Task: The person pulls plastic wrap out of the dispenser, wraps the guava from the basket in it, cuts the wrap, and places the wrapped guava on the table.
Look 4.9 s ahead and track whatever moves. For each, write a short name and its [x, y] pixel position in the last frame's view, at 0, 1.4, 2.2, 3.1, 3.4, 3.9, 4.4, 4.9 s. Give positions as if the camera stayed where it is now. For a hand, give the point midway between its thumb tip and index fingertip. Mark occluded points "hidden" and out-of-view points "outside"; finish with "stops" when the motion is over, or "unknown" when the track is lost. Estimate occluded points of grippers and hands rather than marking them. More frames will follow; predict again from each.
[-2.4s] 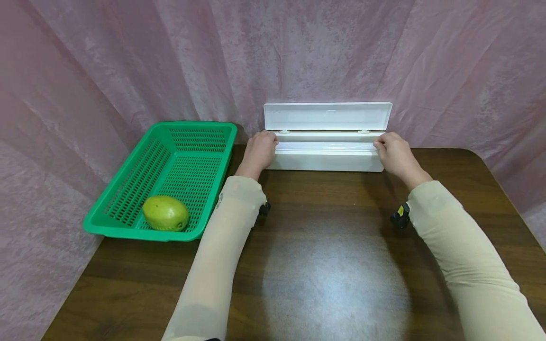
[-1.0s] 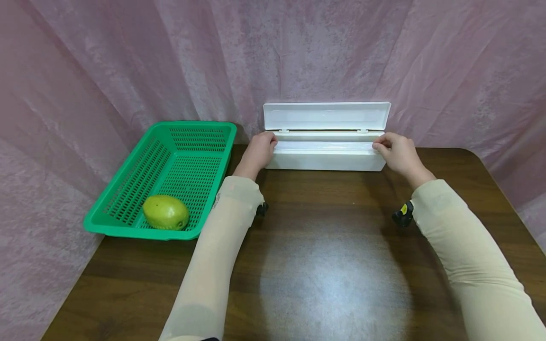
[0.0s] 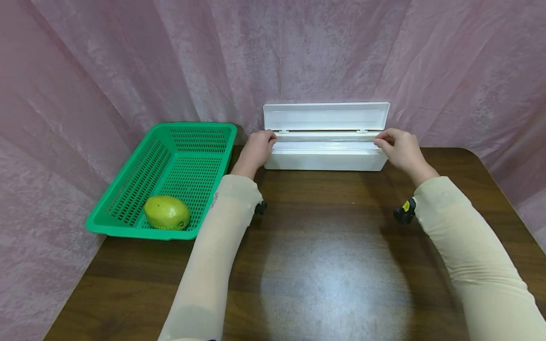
right hand: [373, 141] [376, 137] [377, 134] [380, 131] stops

